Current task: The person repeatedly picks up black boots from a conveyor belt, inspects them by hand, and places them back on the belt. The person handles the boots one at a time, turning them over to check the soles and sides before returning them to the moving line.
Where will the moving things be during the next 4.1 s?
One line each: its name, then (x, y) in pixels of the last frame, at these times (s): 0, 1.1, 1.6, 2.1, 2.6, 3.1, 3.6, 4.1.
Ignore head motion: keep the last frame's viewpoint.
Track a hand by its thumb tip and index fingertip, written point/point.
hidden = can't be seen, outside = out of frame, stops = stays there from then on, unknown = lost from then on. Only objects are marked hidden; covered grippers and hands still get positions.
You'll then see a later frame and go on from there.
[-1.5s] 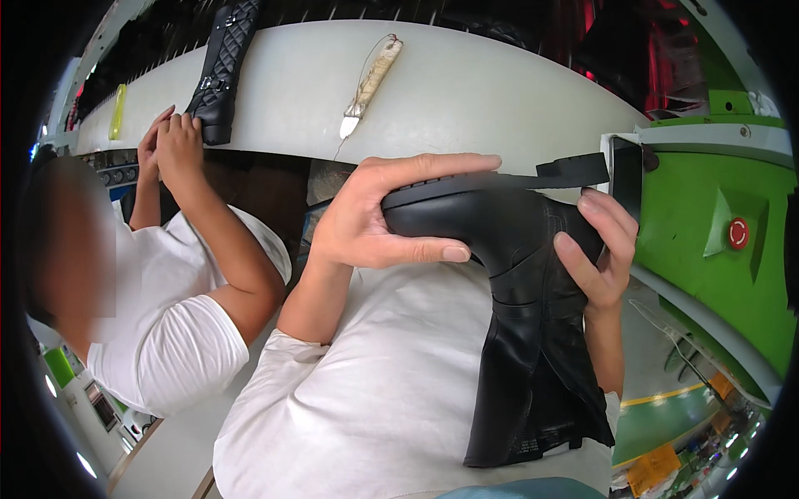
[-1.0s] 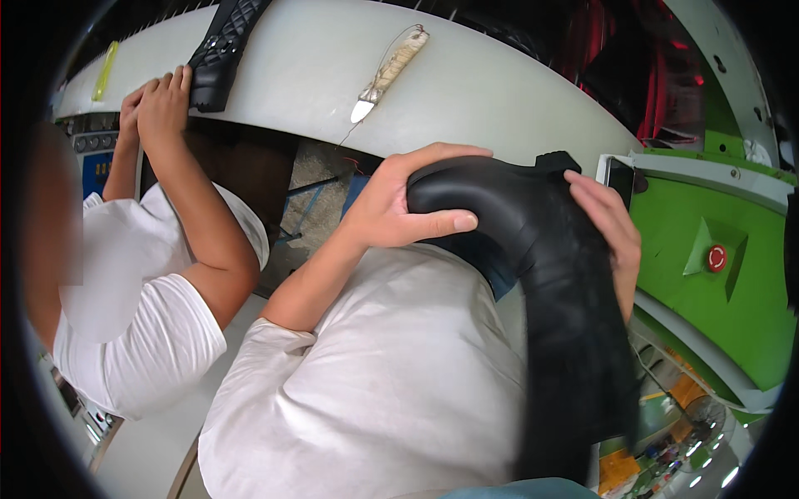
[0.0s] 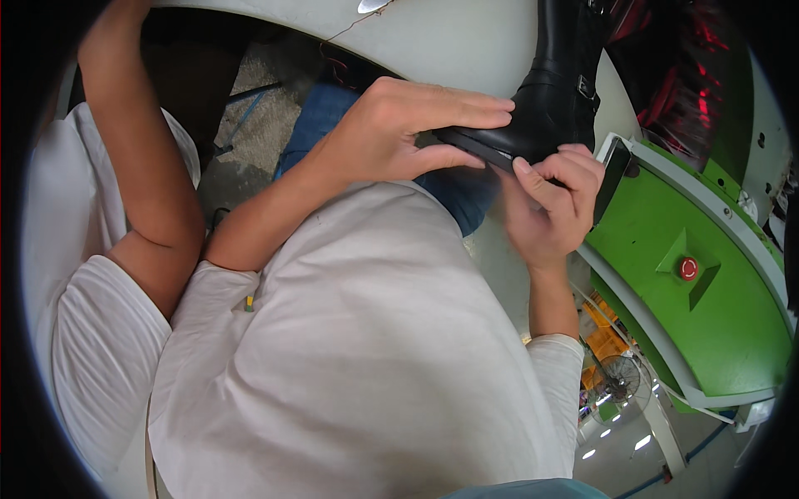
black quilted tall boot with buckles: (556, 87) (557, 75) (567, 81) (658, 126) (634, 142) (631, 156) (640, 162) (569, 76)
left hand: (470, 163)/(504, 117) (495, 171)/(485, 121) (478, 154)/(480, 111) (612, 140)/(685, 112) (605, 183)/(653, 120) (600, 180)/(651, 139) (611, 181)/(657, 151) (498, 53)/(554, 74)
right hand: (501, 163)/(513, 164) (504, 168)/(548, 81) (592, 101)/(573, 94) (678, 199)/(692, 158) (660, 199)/(640, 142) (652, 198)/(638, 150) (653, 208)/(653, 172) (539, 158)/(575, 154)

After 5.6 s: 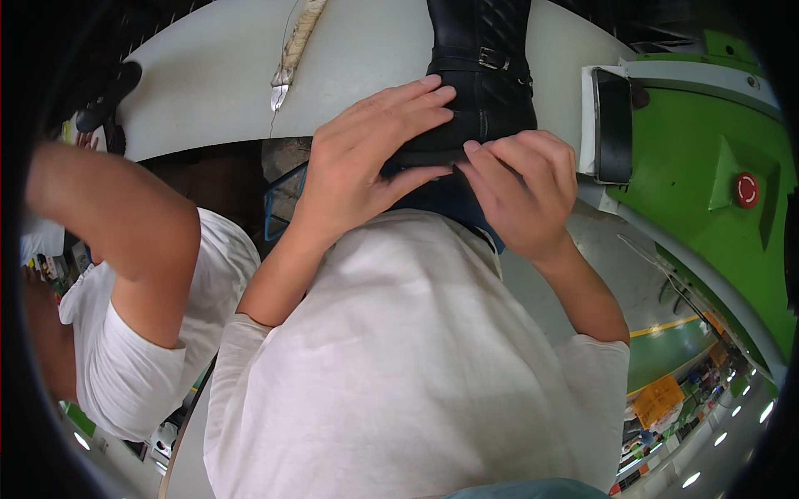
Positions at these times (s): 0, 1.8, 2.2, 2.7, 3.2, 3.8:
black quilted tall boot with buckles: (481, 69) (482, 66) (492, 46) outside outside hidden
left hand: (440, 171)/(438, 108) (459, 152)/(467, 99) (457, 162)/(461, 117) (514, 194)/(474, 8) (438, 56)/(423, 20) unknown
right hand: (469, 164)/(469, 145) (478, 171)/(507, 91) (509, 114)/(528, 56) (458, 112)/(530, 51) (463, 52)/(477, 35) (470, 80)/(475, 80)

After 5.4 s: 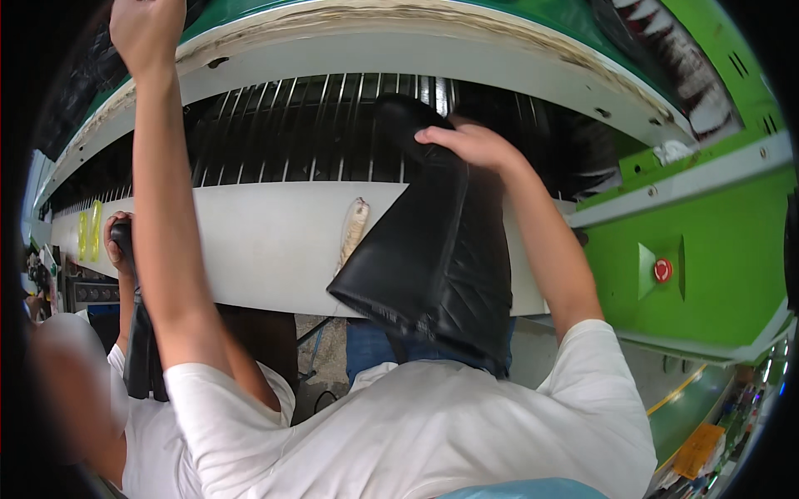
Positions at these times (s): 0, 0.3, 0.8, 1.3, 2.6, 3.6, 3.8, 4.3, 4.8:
black quilted tall boot with buckles: (439, 237) (537, 339) (526, 308) (516, 274) (516, 315) (525, 347) (517, 356) (494, 370) (500, 338)
black rubber sole: hidden hidden hidden hidden hidden (447, 225) (453, 231) (463, 220) (437, 237)
right hand: (420, 135)/(442, 125) (475, 200)/(463, 189) (594, 264)/(528, 255) (537, 203)/(526, 225) (536, 242)/(509, 214) (563, 293)/(517, 262) (547, 307)/(501, 268) (519, 339)/(469, 279) (519, 292)/(487, 248)

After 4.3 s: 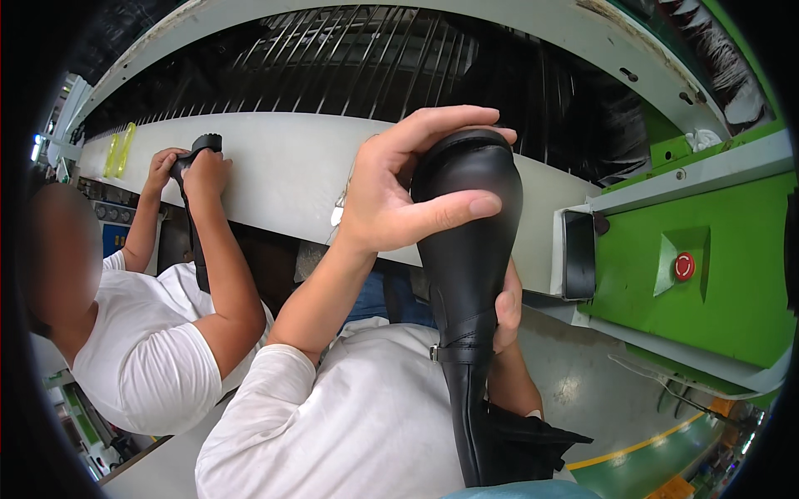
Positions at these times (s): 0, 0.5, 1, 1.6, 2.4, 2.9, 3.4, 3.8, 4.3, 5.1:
black quilted tall boot with buckles: (468, 318) (488, 295) (484, 300) (529, 295) (494, 312) (541, 277) (481, 325) (486, 328) stops
black rubber sole: (459, 140) (434, 161) (434, 161) (434, 161) (434, 161) (430, 170) (476, 140) (501, 141) (484, 152) (485, 167)
left hand: (491, 205)/(490, 110) (430, 91)/(429, 71) (539, 182)/(540, 215) (560, 264)/(570, 157) (501, 144)/(495, 101) (439, 104)/(430, 81) (473, 140)/(494, 114) (484, 138)/(508, 120) (507, 212)/(512, 133) (507, 227)/(516, 149)
right hand: (508, 296)/(470, 228) (519, 246)/(495, 201) (490, 286)/(542, 211) (508, 251)/(552, 206) (536, 234)/(492, 212) (562, 206)/(494, 202) (534, 280)/(448, 254) (527, 283)/(458, 254) (527, 283)/(455, 255) (527, 291)/(457, 260)

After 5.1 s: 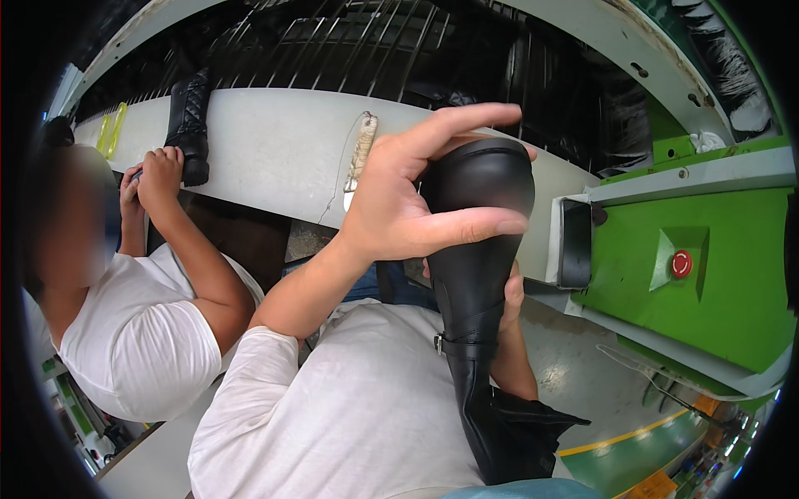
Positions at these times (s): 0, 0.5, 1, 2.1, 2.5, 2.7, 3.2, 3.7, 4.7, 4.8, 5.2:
black quilted tall boot with buckles: (474, 324) (472, 341) (482, 331) (504, 333) (499, 335) (515, 326) (501, 184) (456, 194) (474, 184) (472, 184) (490, 188)
black rubber sole: (484, 148) (493, 167) (455, 183) (428, 245) (426, 247) (421, 236) (433, 303) (408, 280) (464, 264) (466, 262) (493, 285)
left hand: (504, 214)/(519, 132) (503, 250)/(516, 159) (461, 264)/(452, 156) (407, 309)/(405, 213) (403, 302)/(414, 241) (407, 297)/(412, 229) (408, 296)/(405, 248) (426, 294)/(420, 242) (454, 289)/(446, 250) (451, 282)/(438, 249) (446, 292)/(429, 267)
right hand: (521, 280)/(448, 244) (512, 294)/(456, 234) (475, 265)/(509, 242) (542, 270)/(551, 242) (541, 271)/(542, 251) (544, 268)/(542, 231) (550, 224)/(553, 210) (451, 286)/(449, 271) (472, 274)/(488, 230) (474, 265)/(492, 219) (512, 195)/(504, 186)

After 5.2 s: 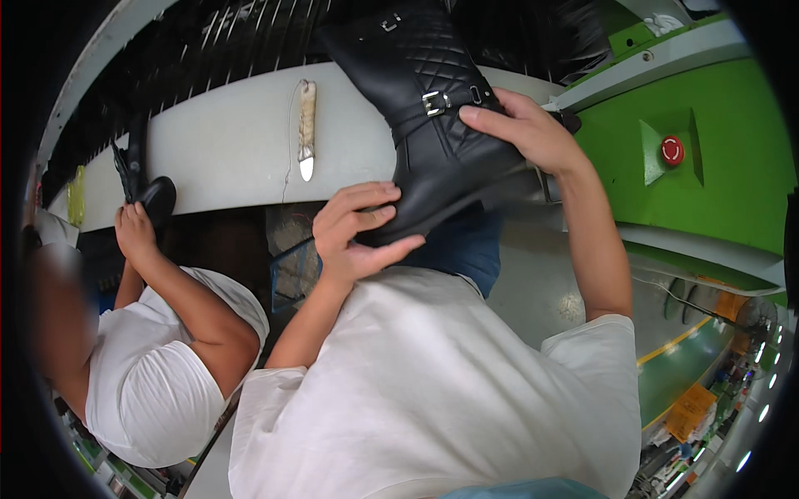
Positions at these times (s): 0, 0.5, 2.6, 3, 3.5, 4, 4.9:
black quilted tall boot with buckles: (437, 112) (405, 138) (397, 41) (392, 38) (392, 40) (335, 38) (349, 103)
black rubber sole: (462, 208) (538, 190) (531, 74) (524, 69) (541, 73) (452, 94) (378, 176)
left hand: (422, 233)/(395, 211) (435, 170)/(455, 96) (457, 91)/(444, 6) (450, 89)/(438, 6) (456, 107)/(446, 17) (392, 59)/(361, 13) (316, 156)/(311, 118)
right hand: (462, 113)/(454, 109) (560, 115)/(555, 44) (554, 53)/(510, 32) (547, 47)/(505, 28) (552, 62)/(527, 28) (427, 158)/(464, 42) (415, 176)/(426, 133)

